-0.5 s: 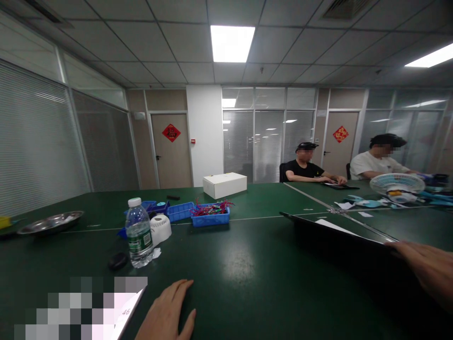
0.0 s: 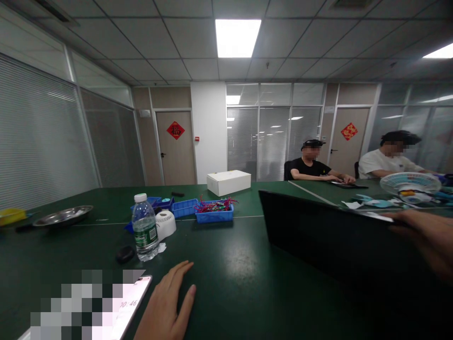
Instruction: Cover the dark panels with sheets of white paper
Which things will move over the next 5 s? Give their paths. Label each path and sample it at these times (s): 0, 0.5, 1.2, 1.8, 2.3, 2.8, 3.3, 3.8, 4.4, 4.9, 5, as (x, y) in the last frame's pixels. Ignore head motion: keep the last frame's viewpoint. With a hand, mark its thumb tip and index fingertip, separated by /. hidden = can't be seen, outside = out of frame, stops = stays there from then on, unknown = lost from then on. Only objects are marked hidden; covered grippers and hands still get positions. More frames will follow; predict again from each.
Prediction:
dark flat screen panel: hidden (263, 279) (253, 269) stops
opaque white sheet: (375, 216) (375, 216) (375, 216) (367, 246) (366, 249) (303, 260) (253, 272) stops
left hand: (191, 285)/(191, 265) (144, 290)/(164, 299) (210, 317)/(210, 281) (205, 319)/(205, 280) (205, 318)/(204, 280) (190, 280)/(191, 262) (189, 295)/(188, 274) (196, 296)/(195, 282) (198, 302)/(192, 278) stops

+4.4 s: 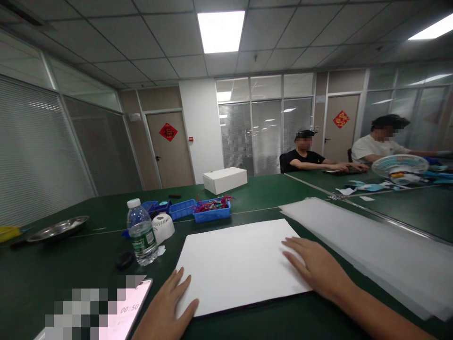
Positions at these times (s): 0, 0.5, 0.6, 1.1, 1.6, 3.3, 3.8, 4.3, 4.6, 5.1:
translucent white sheet: (368, 243) (366, 236) (365, 235) (267, 251) (247, 261) (225, 266) hidden hidden hidden hidden
translucent white sheet: hidden hidden hidden (359, 240) (359, 240) (294, 221) (252, 262) (242, 263) (247, 264) (247, 264)
translucent white sheet: hidden hidden hidden hidden hidden (365, 239) (365, 239) (365, 239) (365, 239) (320, 249)
left hand: (193, 299)/(188, 277) (192, 300)/(186, 278) (192, 300)/(186, 278) (175, 278)/(179, 269) (184, 294)/(181, 271) (186, 297)/(183, 275) (170, 287)/(176, 267) (185, 289)/(187, 277) stops
right hand: (289, 256)/(283, 244) (334, 241)/(333, 245) (333, 240)/(330, 240) (284, 285)/(264, 276) (277, 296)/(262, 290) (297, 264)/(275, 249) (276, 291)/(264, 283) (276, 293)/(261, 278) (328, 237)/(335, 228) unknown

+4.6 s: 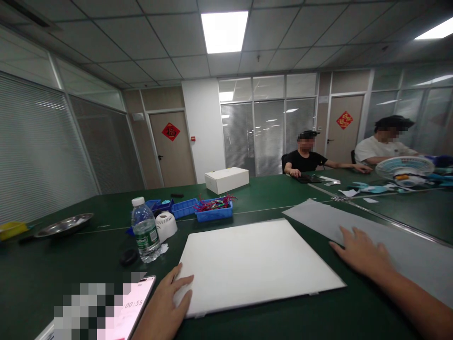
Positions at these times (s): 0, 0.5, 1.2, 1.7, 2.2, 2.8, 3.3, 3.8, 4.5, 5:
dark flat screen panel: hidden hidden hidden hidden hidden (262, 300) (265, 280) (258, 263) (257, 269) (250, 288)
translucent white sheet: (375, 241) (326, 250) (252, 263) (250, 261) (245, 262) (247, 258) (250, 249) (247, 242) (249, 245) (256, 251)
left hand: (189, 290)/(191, 278) (188, 289)/(190, 275) (189, 287)/(182, 267) (193, 291)/(189, 270) (193, 302)/(191, 276) (194, 300)/(190, 275) (194, 293)/(190, 272) (186, 289)/(187, 269) (181, 291)/(192, 274) (193, 305)/(203, 285)

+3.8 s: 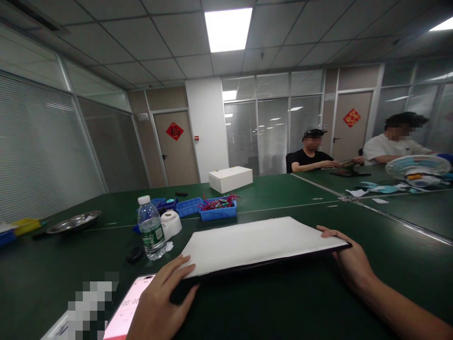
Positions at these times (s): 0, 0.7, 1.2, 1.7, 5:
dark flat screen panel: (265, 263) (264, 270) (257, 288) (265, 268) (254, 267)
translucent white sheet: (255, 242) (257, 246) (264, 251) (273, 242) (363, 229)
left hand: (193, 287)/(194, 267) (188, 290)/(198, 273) (200, 304)/(210, 284) (174, 273)/(177, 267) (183, 280)/(189, 272)
right hand: (326, 239)/(321, 238) (342, 244)/(339, 228) (297, 286)/(280, 276) (311, 268)/(291, 258) (272, 308)/(264, 296)

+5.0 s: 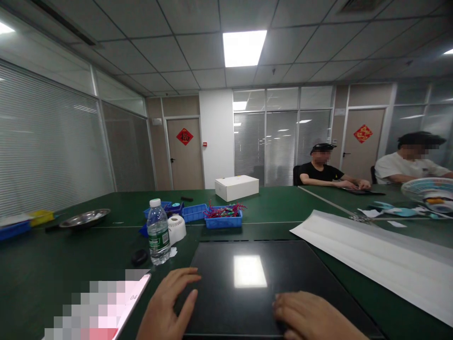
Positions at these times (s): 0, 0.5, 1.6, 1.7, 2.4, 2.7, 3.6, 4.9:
translucent white sheet: (379, 255) (379, 255) (388, 260) (387, 260) (308, 271) (266, 283) (264, 278) (263, 281)
left hand: (195, 289)/(199, 282) (220, 317)/(219, 287) (202, 305)/(200, 280) (203, 307)/(203, 282) (203, 299)/(201, 279) (206, 298)/(200, 274) (203, 299)/(198, 282) (203, 296)/(196, 282)
right hand: (286, 331)/(276, 316) (370, 268)/(371, 249) (353, 267)/(354, 270) (360, 269)/(356, 267) (319, 297)/(293, 279) (291, 334)/(272, 318) (372, 267)/(369, 265) (323, 278)/(320, 270)

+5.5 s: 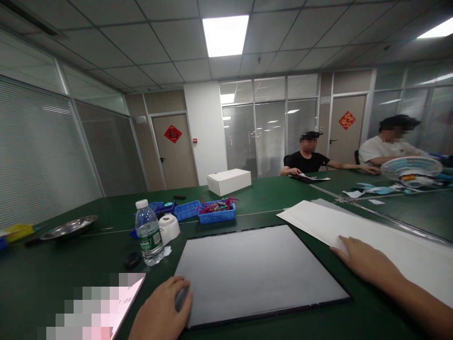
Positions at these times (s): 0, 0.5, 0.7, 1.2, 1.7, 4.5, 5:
translucent white sheet: hidden hidden hidden hidden hidden (273, 256) (248, 266)
translucent white sheet: (368, 241) (338, 240) (281, 250) (251, 270) (247, 270) (209, 273) hidden
left hand: (189, 291)/(189, 284) (191, 294)/(189, 279) (184, 279)/(188, 276) (167, 267)/(178, 270) (186, 286)/(186, 274) unknown
right hand: (335, 246)/(342, 239) (325, 253)/(308, 239) (299, 283)/(274, 274) (285, 303)/(271, 295) (285, 323)/(266, 302) (281, 291)/(260, 284) (272, 306)/(256, 285)

